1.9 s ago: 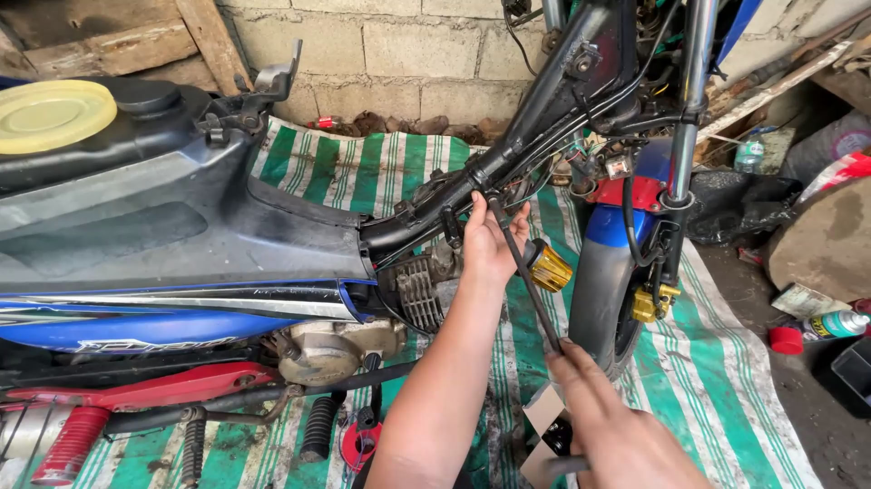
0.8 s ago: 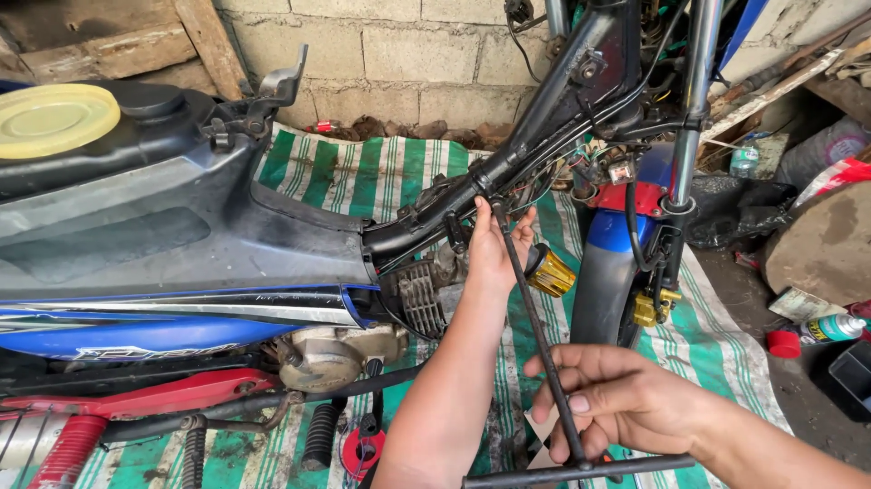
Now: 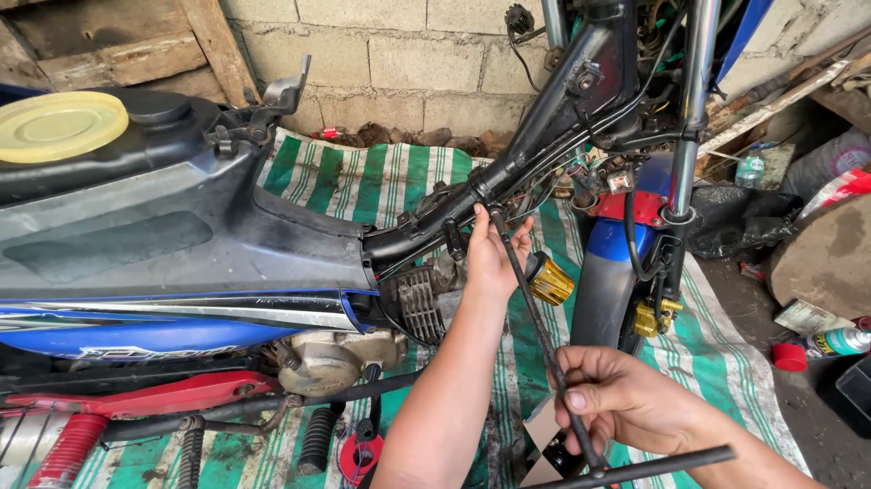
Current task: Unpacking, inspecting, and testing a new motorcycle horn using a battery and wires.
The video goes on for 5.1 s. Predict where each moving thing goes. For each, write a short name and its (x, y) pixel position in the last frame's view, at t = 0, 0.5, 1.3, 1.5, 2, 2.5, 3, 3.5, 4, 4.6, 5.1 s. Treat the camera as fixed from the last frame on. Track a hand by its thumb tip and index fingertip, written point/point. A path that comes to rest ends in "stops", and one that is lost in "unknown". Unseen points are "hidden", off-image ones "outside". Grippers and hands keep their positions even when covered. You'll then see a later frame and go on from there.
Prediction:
black T-handle socket wrench: (547, 348) (548, 353) (566, 349) (558, 345) (556, 342) (570, 342) (563, 345) (566, 342) (553, 346) (561, 343) (561, 343)
right hand: (571, 397)/(566, 383) (555, 389)/(551, 381) (583, 380)/(568, 373) (575, 387)/(563, 382) (571, 374)/(565, 371) (586, 379)/(581, 378) (587, 371)/(549, 357) (576, 366)/(579, 365) (567, 374)/(550, 365) (571, 360)/(554, 356) (566, 360)/(559, 354)

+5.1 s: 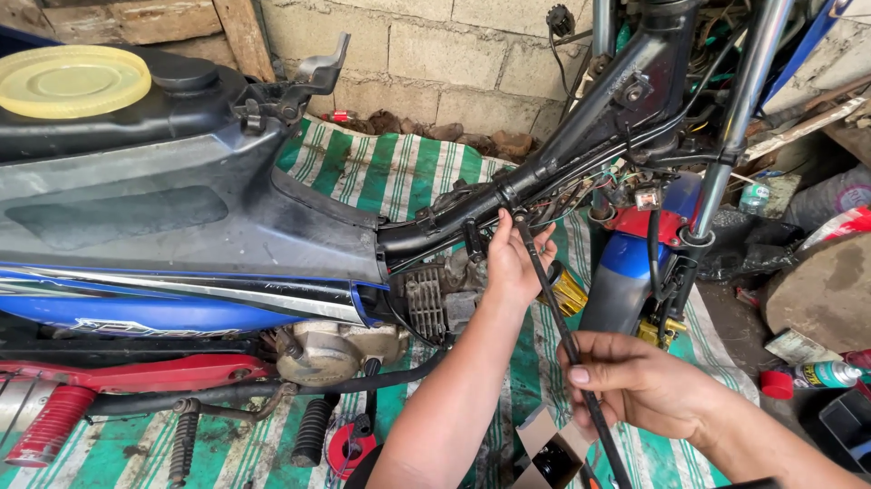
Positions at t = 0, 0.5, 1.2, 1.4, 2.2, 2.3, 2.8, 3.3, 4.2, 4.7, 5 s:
black T-handle socket wrench: (573, 356) (573, 356) (574, 357) (578, 359) (576, 358) (575, 358) (557, 363) (556, 365) (579, 357) (560, 362) (577, 358)
right hand: (577, 374)/(570, 367) (580, 367)/(564, 365) (581, 374)/(561, 366) (577, 360)/(578, 359) (581, 365)/(581, 369) (581, 364)/(579, 367) (573, 377)/(536, 352) (567, 378)/(539, 363) (578, 371)/(569, 370) (568, 374)/(545, 356) (570, 357)/(551, 348)

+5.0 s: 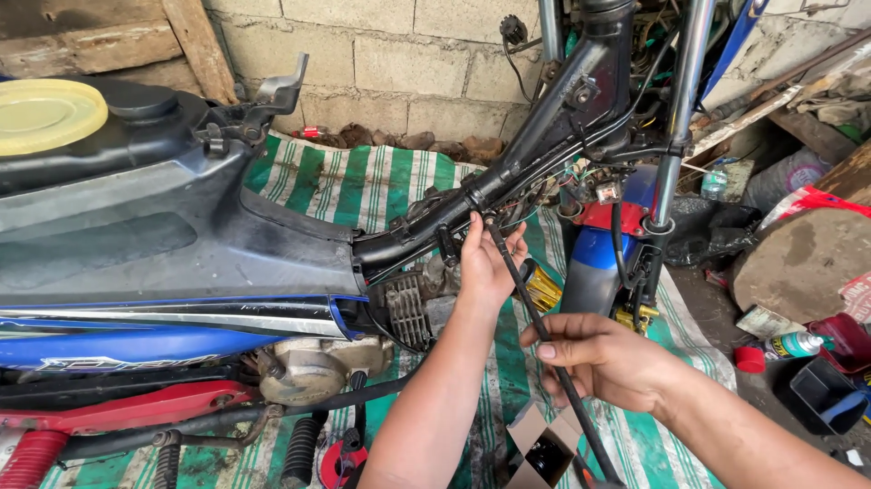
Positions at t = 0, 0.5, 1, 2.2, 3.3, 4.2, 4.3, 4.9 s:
black T-handle socket wrench: (551, 350) (549, 355) (546, 350) (533, 442) outside outside stops
left hand: (471, 216)/(491, 229) (480, 218)/(494, 221) (482, 223)/(486, 216) (466, 223)/(487, 225) (554, 404)/(554, 418) (489, 424)/(477, 422) (471, 445)/(466, 450) (445, 440)/(447, 438)
right hand: (544, 350)/(526, 343) (541, 357)/(531, 349) (542, 345)/(529, 350) (532, 460)/(521, 457) outside (662, 426)/(652, 420) (647, 421)/(637, 410) (614, 411)/(607, 403)

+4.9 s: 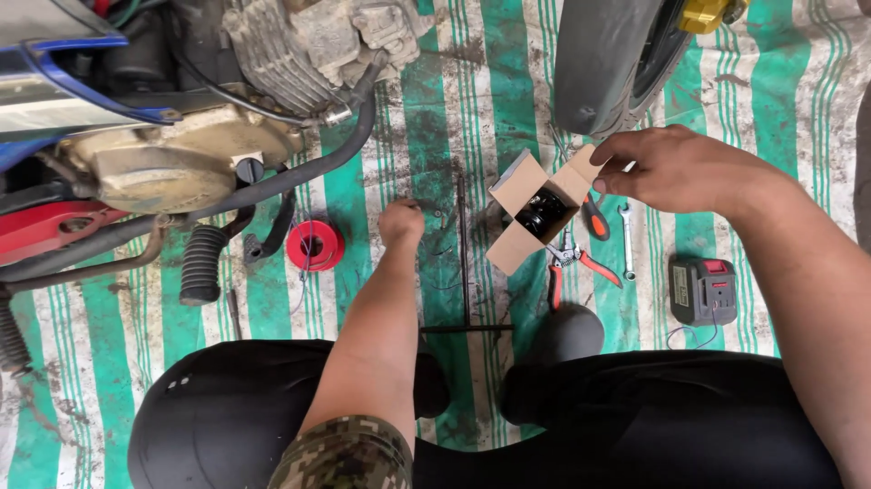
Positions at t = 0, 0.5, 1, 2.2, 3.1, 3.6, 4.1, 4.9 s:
left hand: (412, 211)/(417, 207) (466, 78)/(584, 69) (458, 295)/(441, 210) (437, 279)/(452, 193) (433, 295)/(443, 205) (430, 297)/(448, 204) (441, 281)/(470, 185) (431, 164)/(459, 118)
right hand: (610, 181)/(606, 165) (492, 167)/(509, 95) outside outside outside outside outside outside

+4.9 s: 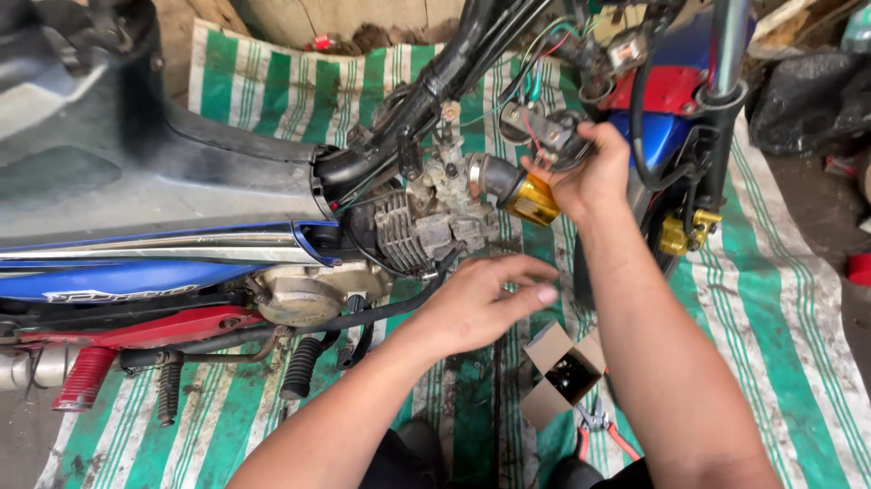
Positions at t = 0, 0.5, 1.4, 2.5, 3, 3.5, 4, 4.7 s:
round black horn with metal bracket: (551, 137) (562, 136) (563, 129) (557, 124) (567, 126) (561, 125) (571, 118) (574, 127)
left hand: (546, 291)/(551, 277) (502, 137)/(502, 112) (514, 102)/(521, 92) (520, 90)/(523, 79) (524, 100)/(530, 96) (521, 96)/(525, 94) (520, 95)/(524, 89) (520, 97)/(529, 94)
right hand: (584, 117)/(570, 116) (589, 121)/(581, 120) (591, 104)/(555, 97) (587, 100)/(550, 100) (613, 98)/(562, 105) (606, 97)/(561, 103) (589, 170)/(558, 82) (515, 132)/(542, 110)

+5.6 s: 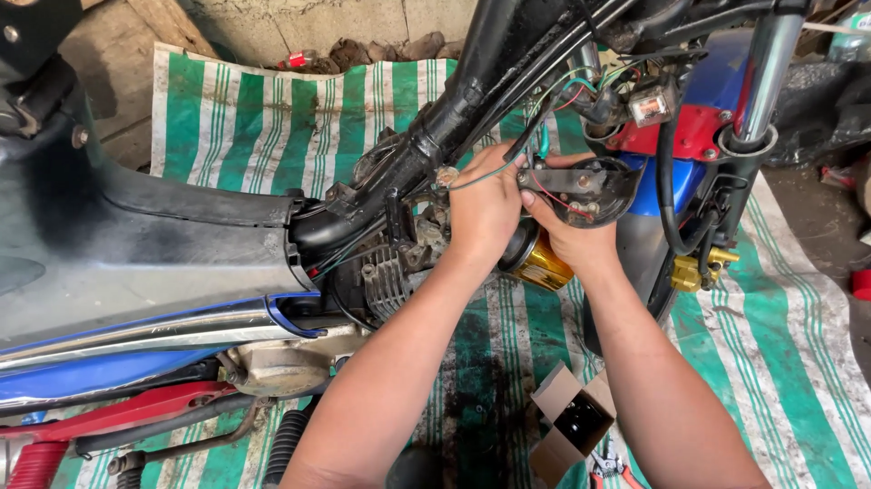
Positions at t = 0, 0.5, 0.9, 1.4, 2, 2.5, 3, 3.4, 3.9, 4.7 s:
round black horn with metal bracket: (585, 190) (584, 190) (577, 190) (574, 190) (571, 176) (570, 202) (573, 192) (577, 197) (554, 223) (532, 277)
left hand: (521, 154)/(527, 148) (533, 170)/(522, 136) (525, 159)/(525, 139) (526, 160)/(513, 127) (530, 149)/(533, 144) (517, 158)/(519, 124) (511, 190)/(505, 121) (481, 224)/(496, 185) (500, 232)/(506, 195) (475, 241)/(497, 227)
right hand: (518, 197)/(546, 169) (511, 210)/(543, 166) (510, 209)/(538, 172) (515, 202)/(542, 174) (524, 178)/(537, 164) (507, 214)/(543, 173) (520, 216)/(557, 174) (530, 213)/(553, 183) (521, 237)/(544, 200) (554, 258)/(497, 255)

